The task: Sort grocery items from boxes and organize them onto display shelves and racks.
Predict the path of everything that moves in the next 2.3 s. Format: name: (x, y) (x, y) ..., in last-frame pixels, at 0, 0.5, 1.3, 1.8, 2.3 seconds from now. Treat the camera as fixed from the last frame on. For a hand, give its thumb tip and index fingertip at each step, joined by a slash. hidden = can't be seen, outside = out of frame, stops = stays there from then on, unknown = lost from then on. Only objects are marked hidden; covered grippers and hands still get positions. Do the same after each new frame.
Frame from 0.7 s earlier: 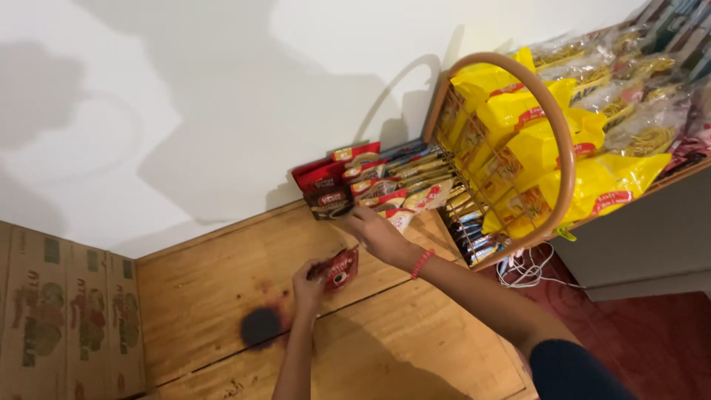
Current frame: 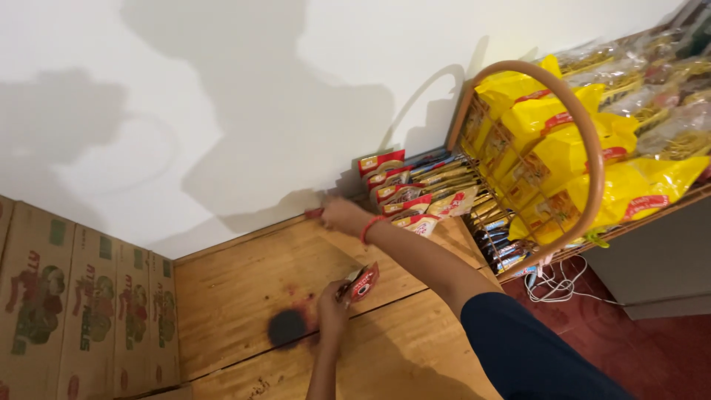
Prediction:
red Nescafe coffee sachets: (361, 284) (364, 280) (372, 230) (374, 245) (379, 240)
dark red and brown coffee sachets: (324, 210) (332, 199) (358, 185) (355, 192) (363, 186)
left hand: (349, 292)/(347, 282) (353, 286)/(349, 276) (362, 223)/(369, 211) (366, 256)/(347, 233) (369, 253)/(362, 240)
right hand: (330, 224)/(333, 220) (334, 202)/(336, 200) (382, 205)/(372, 193) (378, 217)/(369, 209) (379, 216)/(379, 216)

